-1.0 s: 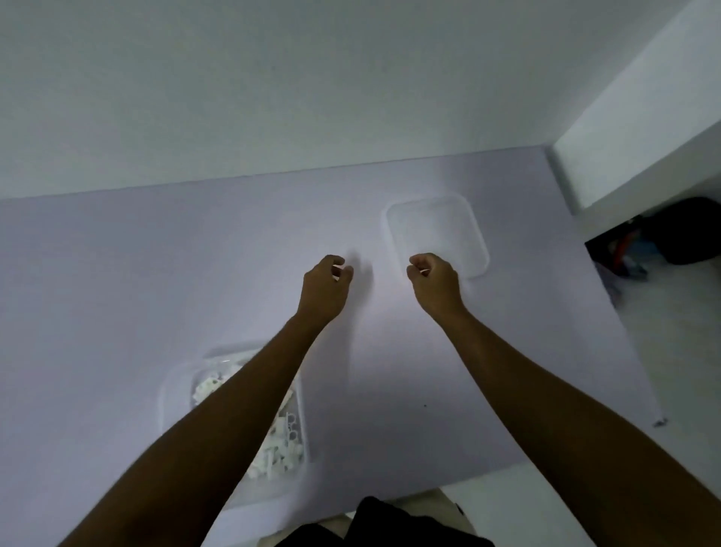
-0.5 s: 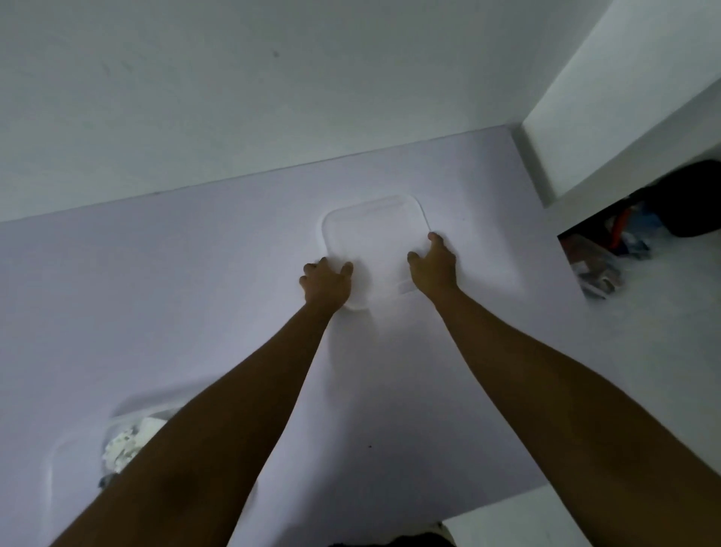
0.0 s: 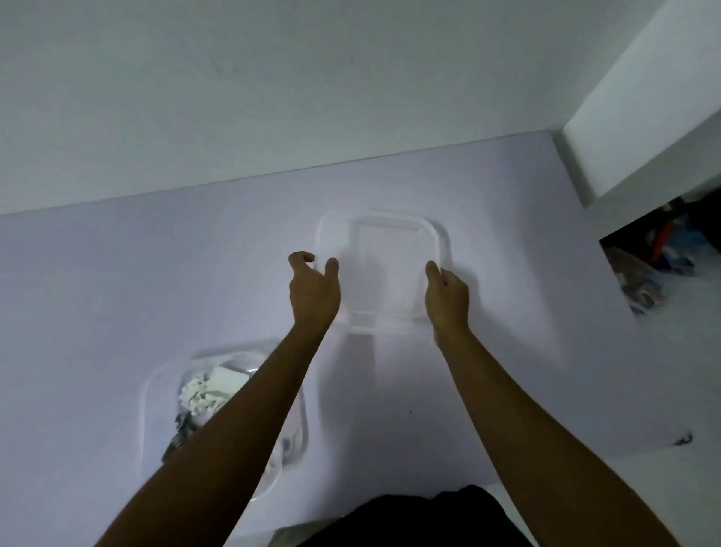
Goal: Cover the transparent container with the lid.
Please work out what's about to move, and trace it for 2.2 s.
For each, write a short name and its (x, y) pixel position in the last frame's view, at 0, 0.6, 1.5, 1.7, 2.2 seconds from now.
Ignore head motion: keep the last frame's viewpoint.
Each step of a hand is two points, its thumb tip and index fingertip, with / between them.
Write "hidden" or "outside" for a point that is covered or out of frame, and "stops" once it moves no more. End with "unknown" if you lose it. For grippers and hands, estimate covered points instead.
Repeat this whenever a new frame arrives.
translucent square plastic lid: (377, 270) (170, 452) (250, 379) (303, 307) (343, 240)
transparent container with small white parts: (220, 423) (220, 423) (272, 370) (315, 308) (344, 249)
left hand: (323, 262)/(306, 261) (127, 436)/(124, 431) (209, 362)/(203, 364) (258, 294)/(253, 303) (290, 241)/(291, 252)
right hand: (421, 265)/(423, 283) (245, 409)/(269, 420) (314, 359)/(323, 382) (359, 288)/(366, 304) (392, 227)/(393, 236)

